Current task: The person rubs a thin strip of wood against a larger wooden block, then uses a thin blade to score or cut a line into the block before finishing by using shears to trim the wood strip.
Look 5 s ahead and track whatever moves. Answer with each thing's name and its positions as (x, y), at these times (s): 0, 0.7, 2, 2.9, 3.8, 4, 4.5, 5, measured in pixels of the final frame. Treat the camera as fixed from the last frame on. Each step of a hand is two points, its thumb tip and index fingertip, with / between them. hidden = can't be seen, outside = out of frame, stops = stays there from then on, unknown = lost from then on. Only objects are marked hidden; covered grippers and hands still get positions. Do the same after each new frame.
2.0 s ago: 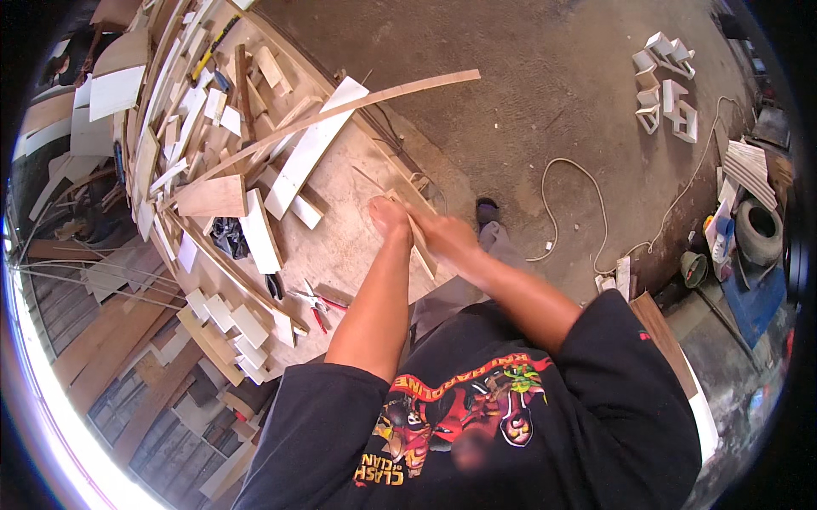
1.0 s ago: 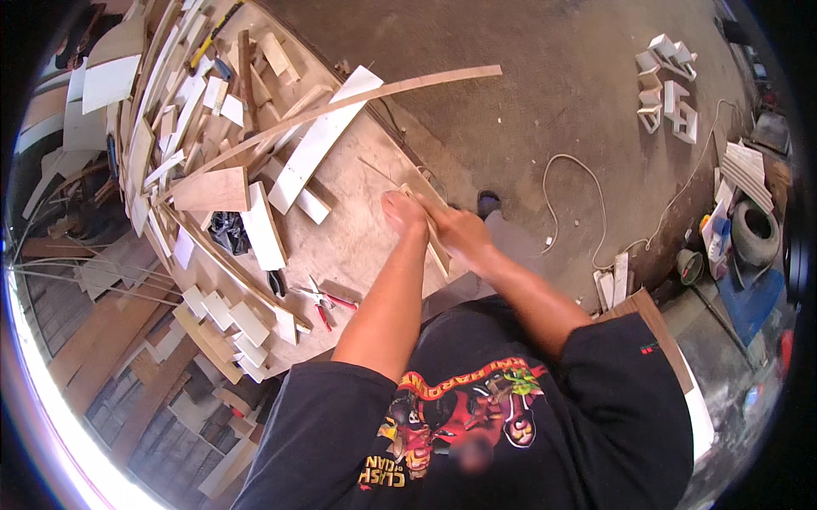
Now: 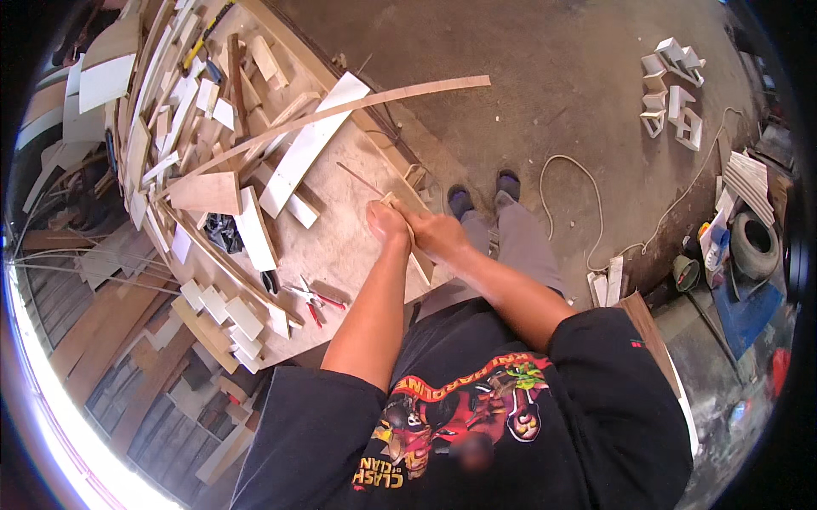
L-shaped wooden block: (415, 249) (412, 241) (416, 242) (407, 240) (408, 228) (406, 228) (347, 244) (320, 318)
thin rusty hacksaw blade: (374, 189) (377, 193) (382, 197) (368, 196) (381, 193) (383, 193) (342, 251) (294, 327)
left hand: (373, 202)/(387, 202) (371, 205)/(384, 207) (373, 204)/(385, 205) (360, 196)/(368, 198) (359, 185)/(367, 188) (359, 185)/(368, 189) (302, 256)/(331, 212) (284, 344)/(294, 286)
right hand: (423, 236)/(402, 204) (424, 240)/(404, 207) (430, 246)/(411, 213) (423, 243)/(403, 210) (435, 237)/(420, 205) (433, 222)/(425, 206) (373, 271)/(364, 251) (351, 337)/(323, 326)

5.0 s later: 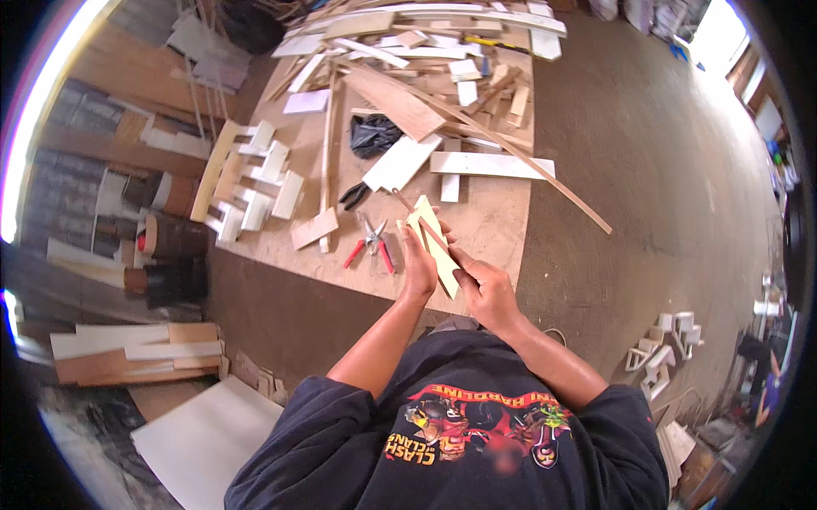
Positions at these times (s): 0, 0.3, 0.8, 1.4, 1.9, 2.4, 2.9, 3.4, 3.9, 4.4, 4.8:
L-shaped wooden block: (435, 245) (385, 279) (289, 293) (238, 275) (197, 236) (151, 246) (136, 288) (149, 338) (154, 350) (153, 321) (182, 311)
thin rusty hacksaw blade: (426, 227) (384, 281) (286, 277) (230, 265) (184, 236) (144, 244) (135, 275) (148, 316) (156, 340) (153, 307) (163, 279)
left hand: (394, 229)/(434, 211) (351, 282)/(376, 242) (280, 310)/(286, 263) (219, 266)/(234, 251) (174, 242)/(197, 222) (133, 257)/(158, 229) (123, 295)/(144, 269) (128, 334)/(155, 311) (129, 340)/(154, 322) (131, 306)/(162, 299) (164, 285)/(195, 294)
right hand: (456, 275)/(454, 247) (421, 314)/(411, 290) (324, 307)/(311, 288) (247, 279)/(247, 268) (213, 247)/(195, 235) (164, 260)/(150, 248) (155, 302)/(138, 290) (175, 355)/(154, 341) (181, 370)/(163, 359) (174, 347)/(160, 332) (178, 321)/(168, 307)

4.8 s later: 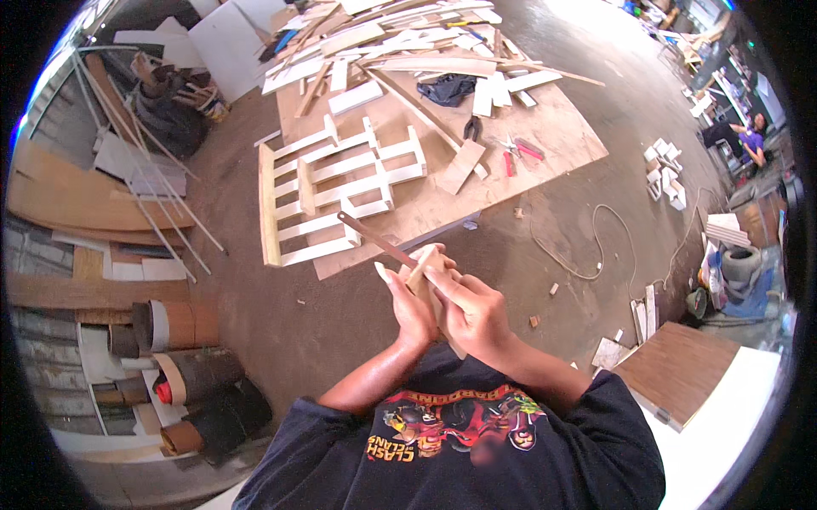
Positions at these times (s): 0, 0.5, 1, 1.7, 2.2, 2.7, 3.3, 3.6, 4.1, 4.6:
L-shaped wooden block: (431, 286) (494, 248) (568, 208) (563, 160) (566, 155) (555, 145) (556, 150) (558, 147) stops
thin rusty hacksaw blade: (383, 244) (481, 205) (551, 161) (562, 133) (557, 130) (552, 128) stops
left hand: (374, 269)/(435, 247) (457, 206)/(492, 206) (549, 170)/(563, 177) (546, 128)/(561, 145) (560, 129)/(556, 141) (555, 134)/(548, 141) (556, 132)/(551, 141) (558, 130)/(553, 141) stops
right hand: (448, 294)/(432, 268) (519, 254)/(525, 254) (578, 192)/(577, 177) (584, 163)/(577, 143) (571, 160)/(568, 143) (567, 161)/(562, 143) (564, 159)/(561, 140) (562, 158)/(560, 140) (564, 158)/(561, 141) (560, 153)/(560, 133)

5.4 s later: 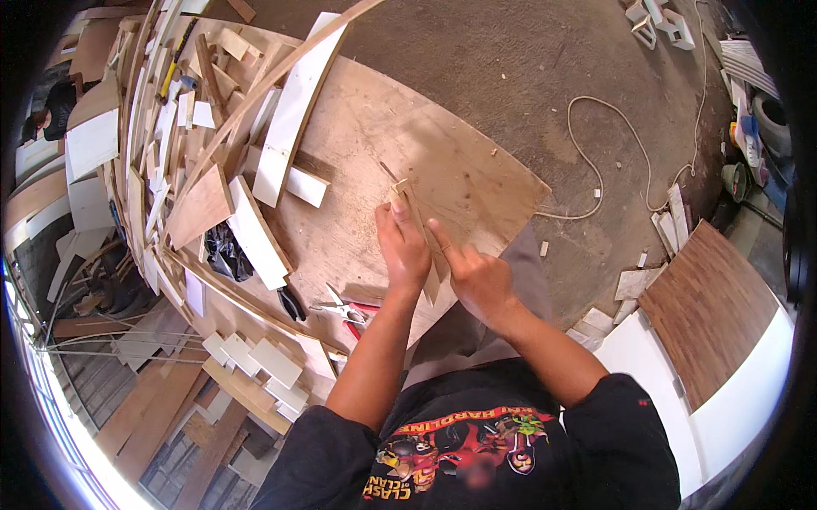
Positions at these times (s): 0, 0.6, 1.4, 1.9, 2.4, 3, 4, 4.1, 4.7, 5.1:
L-shaped wooden block: (424, 240) (418, 231) (426, 221) (427, 222) (425, 225) (425, 226) (424, 225) (423, 226) (419, 221) (419, 220)
thin rusty hacksaw blade: (396, 181) (390, 170) (393, 163) (398, 169) (383, 157) (390, 166) (382, 155) stops
left hand: (398, 202)/(413, 208) (387, 192)/(407, 202) (407, 188)/(412, 195) (406, 190)/(415, 196) (402, 193)/(412, 195) (401, 194)/(413, 198) (401, 193)/(413, 196) (401, 192)/(414, 195) (391, 186)/(405, 194) (389, 181)/(406, 187)
right hand: (449, 252)/(430, 213) (444, 244)/(424, 202) (450, 241)/(430, 198) (449, 240)/(431, 200) (444, 237)/(425, 194) (446, 243)/(428, 199) (439, 231)/(421, 190) (433, 224)/(415, 182) (449, 240)/(428, 196) (440, 226)/(418, 184)

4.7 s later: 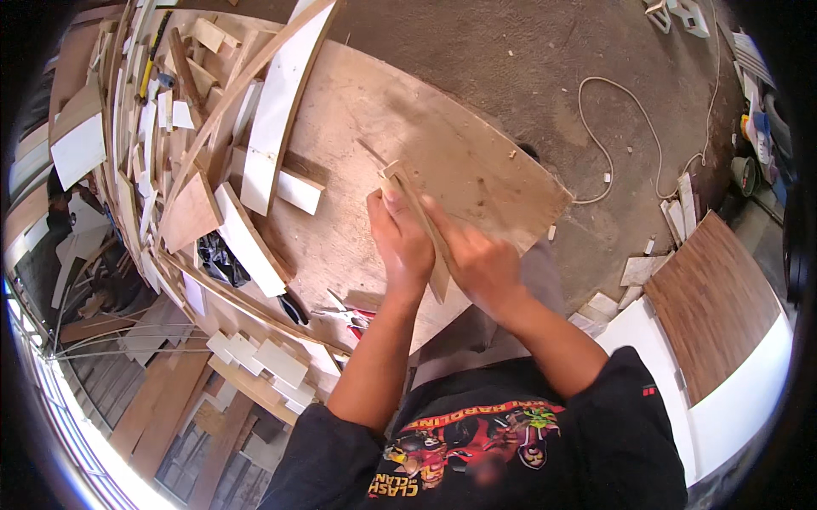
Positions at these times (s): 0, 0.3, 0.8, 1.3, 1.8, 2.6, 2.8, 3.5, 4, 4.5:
L-shaped wooden block: (424, 229) (424, 229) (424, 228) (424, 227) (424, 227) (424, 228) (423, 228) (424, 226) (415, 225) (434, 213)
thin rusty hacksaw blade: (383, 162) (379, 157) (380, 160) (384, 162) (374, 155) (385, 165) (368, 151) (374, 154) (403, 185) (396, 160)
left hand: (392, 192)/(408, 197) (389, 187)/(409, 190) (393, 191)/(407, 194) (391, 190)/(407, 190) (390, 190)/(407, 190) (389, 192)/(405, 191) (392, 191)/(406, 189) (391, 190)/(407, 188) (372, 192)/(396, 196) (404, 177)/(407, 172)
right hand: (457, 247)/(434, 203) (447, 233)/(422, 189) (455, 241)/(429, 195) (463, 251)/(436, 208) (446, 233)/(419, 185) (462, 253)/(440, 212) (445, 222)/(413, 176) (445, 234)/(421, 187) (464, 257)/(439, 213) (474, 248)/(449, 200)

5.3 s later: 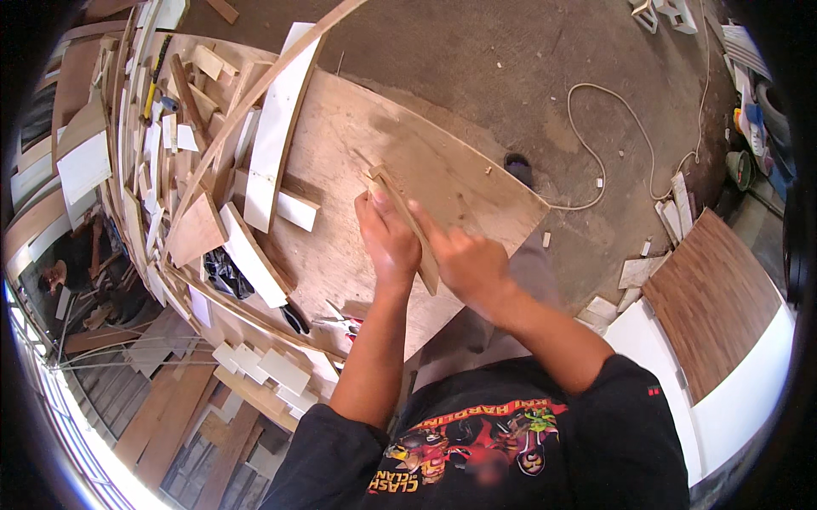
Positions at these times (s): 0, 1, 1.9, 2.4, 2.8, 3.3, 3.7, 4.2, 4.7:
thin rusty hacksaw blade: (371, 167) (371, 168) (368, 165) (350, 150) (365, 159) (350, 149) (365, 158) (355, 153) (366, 161)
right hand: (436, 241)/(409, 198) (442, 240)/(416, 198) (436, 234)/(410, 190) (417, 206)/(388, 164) (436, 230)/(408, 186) (421, 211)/(395, 168) (430, 224)/(403, 179) (425, 218)/(402, 172) (428, 230)/(409, 184)

